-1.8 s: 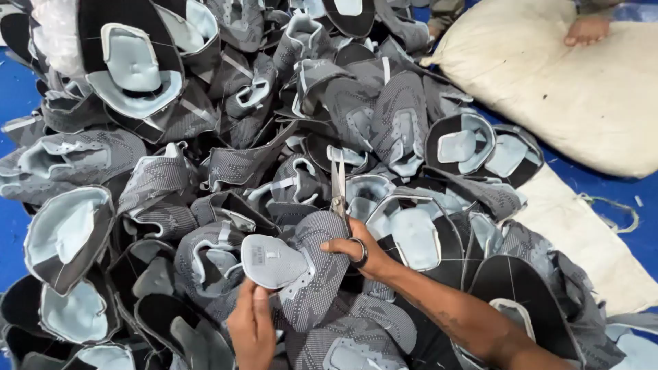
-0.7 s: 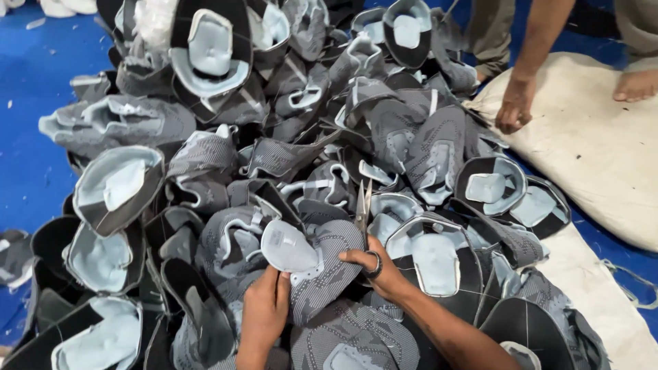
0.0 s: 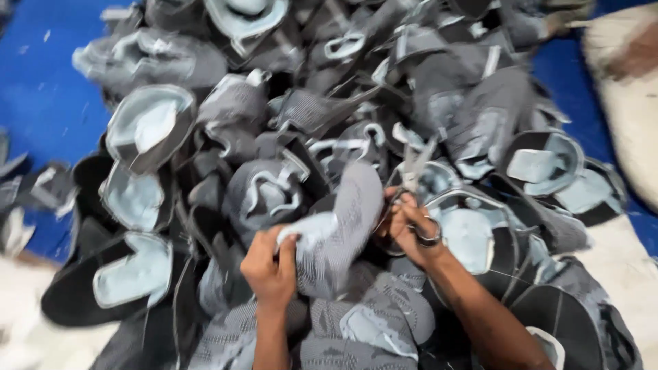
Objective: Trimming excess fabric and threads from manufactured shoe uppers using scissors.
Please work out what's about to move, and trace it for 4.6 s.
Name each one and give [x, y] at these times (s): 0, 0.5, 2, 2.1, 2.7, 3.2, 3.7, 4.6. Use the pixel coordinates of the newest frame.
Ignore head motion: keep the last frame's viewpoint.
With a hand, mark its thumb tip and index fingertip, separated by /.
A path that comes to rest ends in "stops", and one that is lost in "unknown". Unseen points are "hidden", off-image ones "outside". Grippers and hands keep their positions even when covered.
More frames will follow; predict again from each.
metal scissors with black handles: [410, 185] [408, 190] [423, 188] [421, 187] [369, 221] [360, 245] [382, 209] [392, 197]
grey knit shoe upper with pale blue tongue: [331, 236] [351, 219] [359, 216] [348, 211] [321, 253] [298, 269] [336, 265] [355, 268]
left hand: [296, 237]/[290, 227] [327, 250]/[330, 233] [295, 237]/[317, 218] [311, 240]/[312, 216] [275, 225]/[287, 234] [263, 246]/[258, 231] [332, 238]/[326, 213] [349, 245]/[347, 239]
right hand: [407, 208]/[387, 194] [402, 233]/[384, 196] [403, 236]/[393, 201] [402, 232]/[400, 208] [360, 238]/[362, 215] [375, 243]/[356, 225] [366, 246]/[371, 218] [378, 237]/[377, 217]

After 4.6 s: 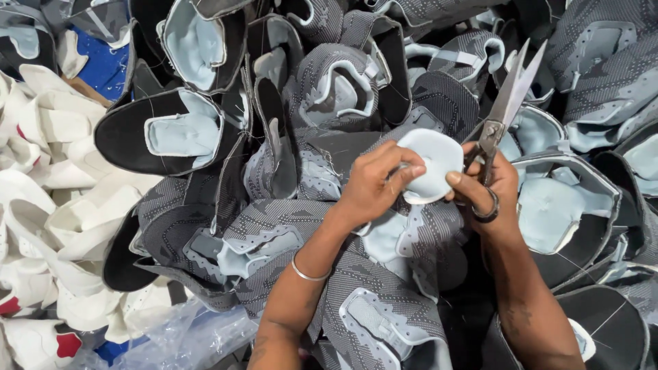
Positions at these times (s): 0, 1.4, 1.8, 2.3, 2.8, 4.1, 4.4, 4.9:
metal scissors with black handles: [491, 134] [432, 154] [429, 154] [425, 149] [414, 152] [460, 136] [455, 122] [462, 118]
grey knit shoe upper with pale blue tongue: [413, 200] [391, 188] [391, 185] [395, 179] [381, 179] [426, 207] [423, 201] [425, 194]
left hand: [421, 174]/[420, 166] [372, 144]/[373, 123] [364, 135]/[360, 128] [363, 128]/[364, 120] [347, 129]/[344, 123] [421, 166]/[425, 158] [419, 162]/[420, 150] [414, 151]/[406, 149]
right hand: [453, 175]/[457, 152] [451, 163]/[451, 144] [447, 164]/[447, 144] [450, 163]/[453, 143] [435, 172]/[434, 153] [435, 179]/[439, 150] [434, 167]/[435, 141] [433, 161]/[438, 138]

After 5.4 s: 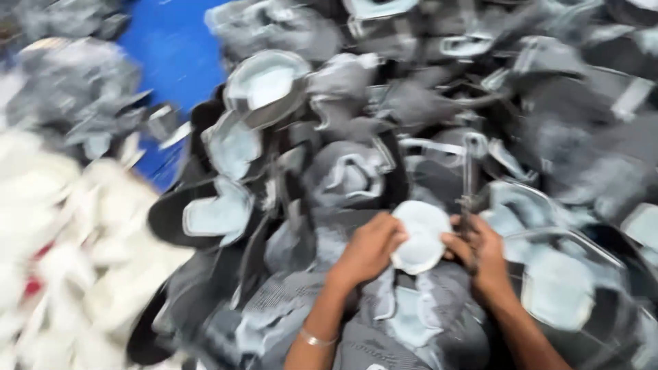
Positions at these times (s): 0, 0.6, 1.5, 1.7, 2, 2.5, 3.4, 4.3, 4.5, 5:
metal scissors with black handles: [467, 209] [462, 200] [466, 204] [468, 191] [476, 214] [442, 235] [423, 228] [436, 227] [440, 224] [439, 221]
grey knit shoe upper with pale blue tongue: [416, 269] [419, 252] [416, 248] [415, 248] [409, 254] [400, 248] [383, 241] [381, 247] stops
left hand: [406, 236]/[398, 234] [399, 226]/[394, 218] [401, 224]/[395, 215] [401, 224]/[394, 220] [395, 223]/[387, 222] [367, 211]/[363, 216] [348, 204]/[352, 209] [361, 213]/[355, 198] [365, 216]/[357, 195] [370, 220]/[366, 199]
right hand: [446, 238]/[451, 223] [447, 220]/[453, 217] [446, 219]/[454, 220] [445, 221]/[453, 209] [471, 252]/[463, 235] [446, 264]/[436, 258] [444, 247]/[434, 221] [452, 238]/[450, 221] [456, 237]/[455, 218] [454, 238]/[453, 215]

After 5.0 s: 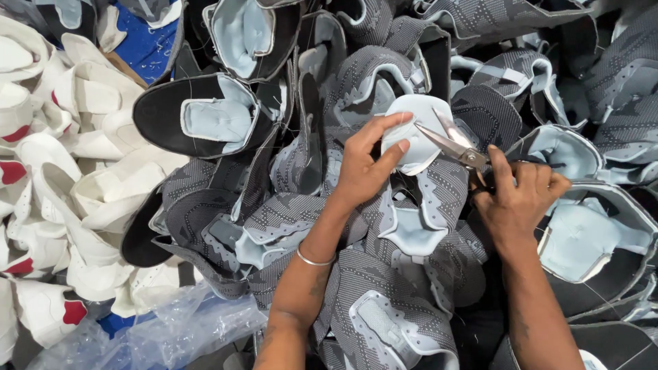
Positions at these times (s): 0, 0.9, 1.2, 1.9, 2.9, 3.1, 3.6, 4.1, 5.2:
metal scissors with black handles: [471, 157] [593, 140] [511, 155] [468, 171] [457, 170] [476, 168] [535, 156] [527, 160] [465, 169]
grey knit shoe upper with pale blue tongue: [414, 180] [423, 185] [414, 187] [411, 183] [416, 184] [414, 186] [427, 221] [433, 226] [426, 192]
left hand: [405, 144]/[407, 117] [407, 142]/[409, 109] [406, 142]/[406, 110] [389, 135]/[384, 103] [387, 129]/[388, 106] [388, 129]/[392, 107] [463, 185]/[470, 164] [454, 188]/[454, 182] [402, 137]/[400, 134]
right hand: [480, 178]/[492, 153] [590, 153]/[566, 154] [479, 186]/[479, 176] [487, 196]/[483, 160] [477, 199]/[477, 169] [479, 189]/[489, 168] [481, 197]/[491, 170] [478, 195]/[487, 172] [467, 199]/[479, 167]

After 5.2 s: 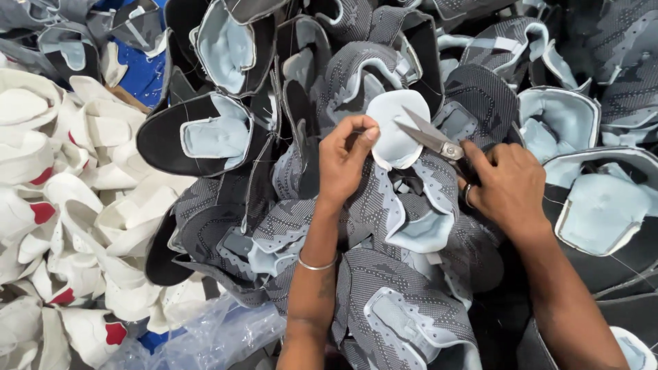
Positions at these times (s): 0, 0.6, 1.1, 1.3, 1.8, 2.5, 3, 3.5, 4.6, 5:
metal scissors with black handles: [449, 150] [489, 146] [501, 127] [526, 128] [513, 185] [501, 162] [494, 149] [538, 148] [545, 141] [527, 123]
grey knit shoe upper with pale blue tongue: [409, 180] [408, 181] [402, 183] [416, 184] [417, 166] [429, 151] [427, 155] [451, 171] [441, 190] [442, 169]
left hand: [375, 131]/[374, 127] [367, 130]/[367, 126] [427, 195]/[429, 194] [339, 121]/[338, 105] [400, 159]/[405, 153] [428, 173]/[413, 138] [423, 175]/[425, 155] [441, 189]/[444, 175] [447, 199]/[424, 158] [421, 166]/[415, 156]
right hand: [458, 179]/[462, 145] [465, 164]/[477, 144] [459, 172]/[466, 147] [473, 176]/[487, 151] [469, 191]/[499, 172] [448, 188]/[468, 173] [453, 188]/[459, 164] [476, 165]/[504, 156] [490, 186]/[524, 148] [479, 156]/[498, 151]

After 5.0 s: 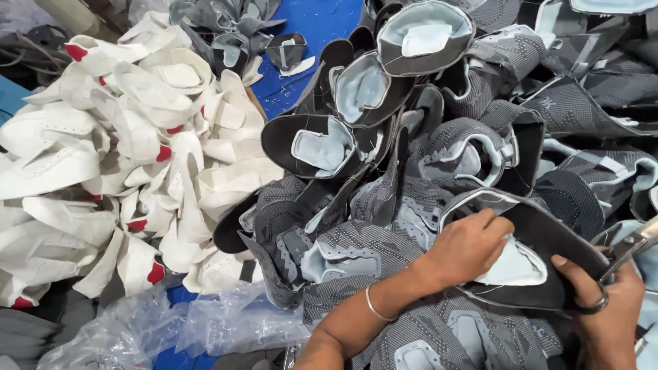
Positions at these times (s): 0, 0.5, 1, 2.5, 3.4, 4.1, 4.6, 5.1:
metal scissors with black handles: [620, 252] [574, 249] [568, 244] [600, 239] [587, 249] [578, 295] [517, 317] [523, 326]
grey knit shoe upper with pale blue tongue: [519, 255] [498, 262] [497, 269] [512, 246] [505, 243] [503, 246] [507, 244] [504, 252]
left hand: [503, 241]/[500, 231] [481, 236]/[493, 222] [503, 280]/[513, 270] [501, 252]/[502, 245] [503, 262]/[505, 258] [493, 251]/[494, 250] [497, 256]/[497, 254] [487, 271]/[486, 257]
right hand: [559, 260]/[579, 265] [538, 270]/[543, 259] [525, 267]/[539, 262] [545, 263]/[547, 243] [535, 258]/[542, 238] [617, 325]/[559, 306] [536, 344]/[503, 341] [551, 349]/[510, 348]

